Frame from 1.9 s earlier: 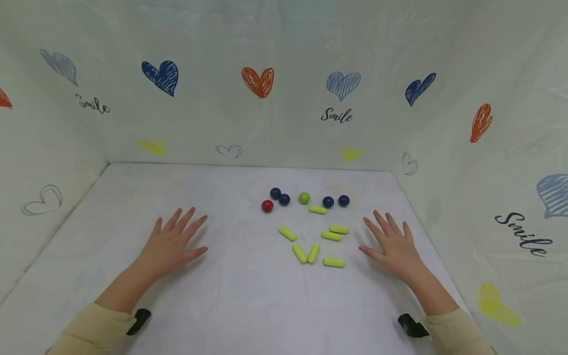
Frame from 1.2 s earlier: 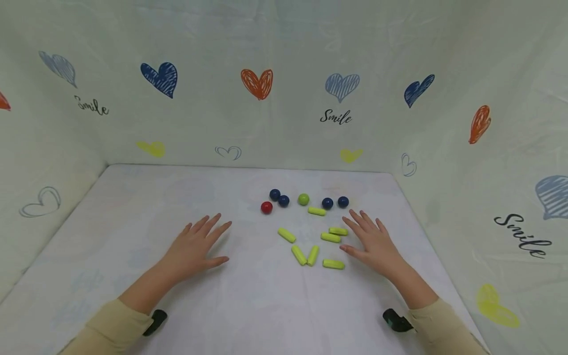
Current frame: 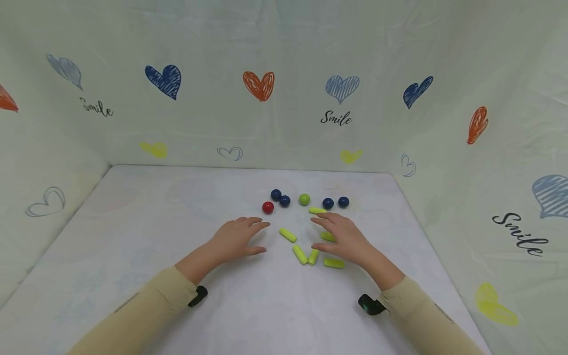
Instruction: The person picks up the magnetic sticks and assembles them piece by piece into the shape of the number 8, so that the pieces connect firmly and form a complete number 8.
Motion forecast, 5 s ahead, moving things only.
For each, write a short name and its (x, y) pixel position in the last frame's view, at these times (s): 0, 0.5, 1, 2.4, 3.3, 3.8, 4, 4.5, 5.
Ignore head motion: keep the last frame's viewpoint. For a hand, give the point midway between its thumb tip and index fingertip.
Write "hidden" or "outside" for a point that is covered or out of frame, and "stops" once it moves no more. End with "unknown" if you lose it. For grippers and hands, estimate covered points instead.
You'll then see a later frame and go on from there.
yellow-green magnetic stick: (288, 235) (288, 235) (288, 235) (286, 236) (274, 225) (266, 217) (263, 215) (256, 216) (253, 217)
left hand: (263, 240) (271, 238) (277, 236) (276, 240) (266, 228) (257, 222) (254, 220) (246, 221) (243, 222)
right hand: (310, 235) (303, 234) (301, 238) (300, 237) (295, 218) (286, 207) (284, 204) (280, 202) (279, 202)

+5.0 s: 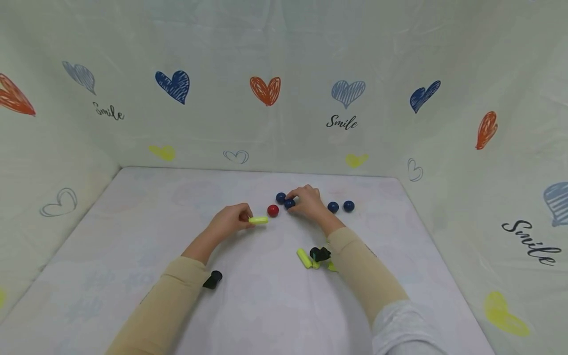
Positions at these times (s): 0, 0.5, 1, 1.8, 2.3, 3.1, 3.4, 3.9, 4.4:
yellow-green magnetic stick: (258, 220) (260, 220) (269, 217) (277, 218) (281, 220) (287, 219) (292, 219) (300, 218) (303, 218)
dark blue ball: (289, 204) (291, 205) (294, 209) (300, 219) (300, 221) (303, 219) (309, 218) (316, 218) (318, 218)
left hand: (249, 225) (250, 224) (260, 222) (268, 222) (273, 223) (278, 223) (283, 222) (291, 233) (302, 253)
right hand: (284, 205) (285, 206) (287, 210) (294, 220) (297, 222) (299, 220) (305, 219) (313, 219) (315, 219)

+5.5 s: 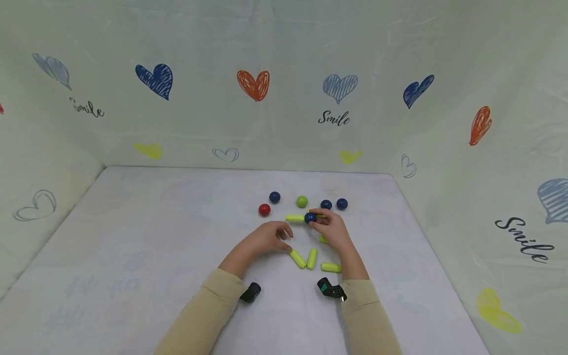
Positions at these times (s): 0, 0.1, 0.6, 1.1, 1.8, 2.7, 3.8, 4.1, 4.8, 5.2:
yellow-green magnetic stick: (296, 218) (296, 218) (295, 218) (295, 219) (295, 218) (280, 216) (277, 218) stops
dark blue ball: (311, 218) (311, 218) (311, 218) (311, 218) (311, 219) (294, 216) (292, 217) stops
red ball: (264, 210) (264, 210) (264, 210) (264, 210) (262, 210) (255, 214) (262, 218) stops
left hand: (289, 246) (284, 241) (268, 225) (266, 213) (264, 212) (253, 213) (258, 218) stops
right hand: (307, 218) (308, 219) (308, 219) (308, 219) (307, 219) (292, 217) (289, 218) (289, 219) (289, 219) (290, 225)

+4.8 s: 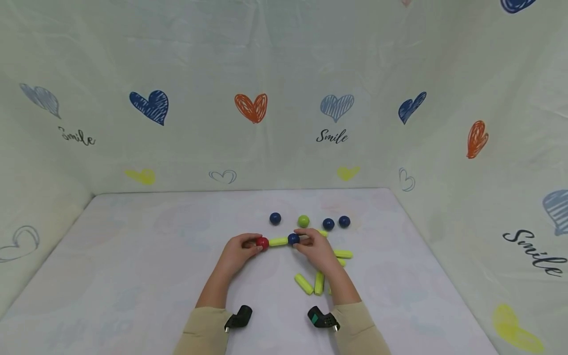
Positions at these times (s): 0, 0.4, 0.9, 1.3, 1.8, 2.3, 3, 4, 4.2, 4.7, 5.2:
yellow-green magnetic stick: (304, 284) (304, 284) (304, 284) (304, 284) (302, 284) (303, 283) (300, 277) (280, 266) (276, 265) (270, 263) (265, 260)
right hand: (292, 240) (293, 246) (294, 267) (296, 281) (296, 285) (296, 285) (294, 280) (273, 264) (270, 263) (265, 260) (261, 260)

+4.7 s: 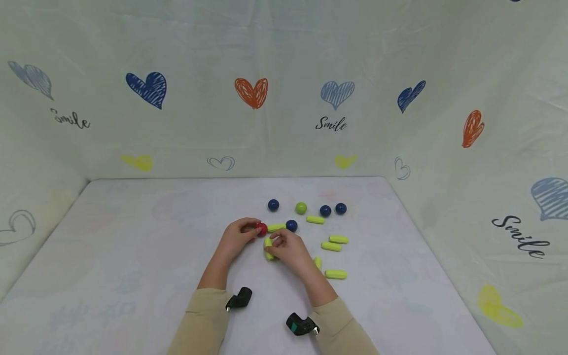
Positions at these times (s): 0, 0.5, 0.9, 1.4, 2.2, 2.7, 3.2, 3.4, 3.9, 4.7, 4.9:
right hand: (264, 246) (260, 246) (259, 245) (259, 244) (271, 234) (275, 219) (272, 210) (270, 208) stops

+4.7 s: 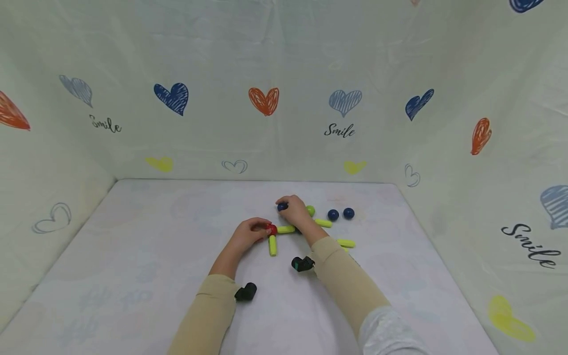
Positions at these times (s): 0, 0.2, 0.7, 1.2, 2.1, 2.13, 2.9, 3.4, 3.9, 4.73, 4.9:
dark blue ball: (282, 207) (284, 207) (288, 208) (291, 211) (293, 223) (292, 224) (288, 240) (285, 248) (283, 255) (277, 257) (276, 257)
right hand: (275, 209) (275, 209) (280, 209) (283, 211) (286, 225) (286, 226) (281, 240) (278, 249) (277, 256) (274, 259) (273, 259)

